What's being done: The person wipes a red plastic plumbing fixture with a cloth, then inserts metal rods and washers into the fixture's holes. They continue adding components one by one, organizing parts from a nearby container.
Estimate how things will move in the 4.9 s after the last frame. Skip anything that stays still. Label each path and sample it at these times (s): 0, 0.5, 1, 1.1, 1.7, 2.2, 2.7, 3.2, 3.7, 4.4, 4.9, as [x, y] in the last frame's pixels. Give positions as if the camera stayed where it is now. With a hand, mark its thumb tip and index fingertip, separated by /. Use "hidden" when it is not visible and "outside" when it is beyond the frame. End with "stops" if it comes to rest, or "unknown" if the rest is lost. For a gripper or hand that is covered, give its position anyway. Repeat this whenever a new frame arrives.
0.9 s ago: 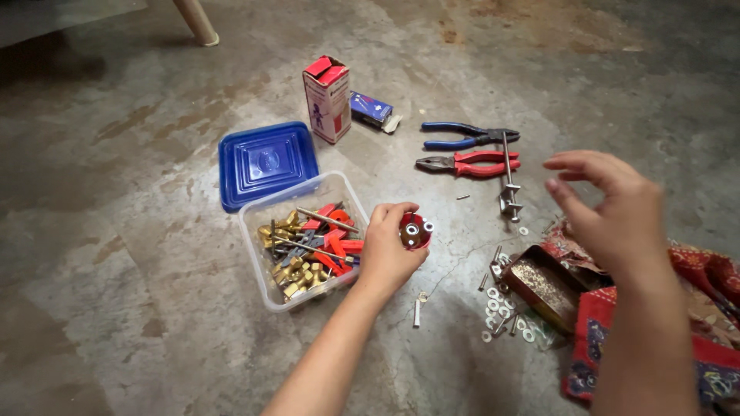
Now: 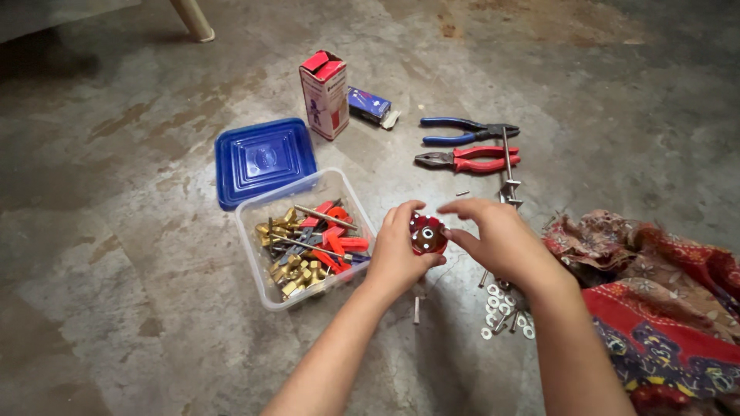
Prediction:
red plastic holder with metal rods: [427, 236] [409, 241] [421, 255] [419, 251] [427, 229] [406, 209] [277, 137] [244, 115] [357, 126] [457, 222] [459, 224]
red and white cardboard box: [325, 96] [325, 96] [325, 96] [325, 96] [325, 96] [325, 96] [325, 96] [333, 77] [454, 194] hidden hidden
left hand: [443, 263]/[419, 205] [416, 239]/[396, 193] [429, 276]/[402, 202] [428, 259]/[416, 217] [449, 234]/[412, 207] [429, 210]/[391, 182] [319, 144]/[265, 115] [292, 118]/[217, 86] [394, 125]/[332, 91] [467, 193]/[458, 177] [479, 208]/[469, 177]
right hand: [448, 235]/[443, 211] [411, 228]/[407, 218] [414, 225]/[420, 229] [404, 230]/[410, 232] [502, 191]/[512, 170] [527, 210]/[550, 180] [400, 204]/[393, 159] [337, 105]/[339, 85] [454, 238]/[454, 206] [453, 253]/[451, 245] [436, 260]/[432, 225]

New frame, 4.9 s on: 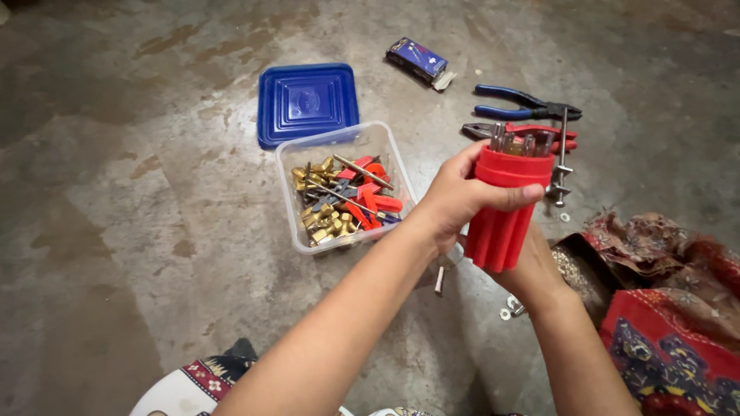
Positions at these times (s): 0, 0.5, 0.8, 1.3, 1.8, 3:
red plastic holder with metal rods: [506, 203] [481, 168] [467, 161] [466, 157] [470, 161] [460, 161]
red and white cardboard box: hidden hidden [459, 232] [458, 233] [466, 220] [468, 212]
left hand: [534, 191]/[527, 156] [499, 161]/[484, 114] [492, 154]/[468, 112] [496, 154]/[463, 105] [505, 170]/[459, 114] [487, 186]/[450, 131]
right hand: [470, 235]/[472, 199] [463, 241]/[471, 209] [472, 259]/[474, 232] [466, 254]/[486, 204] [478, 230]/[502, 205] [482, 229]/[495, 212]

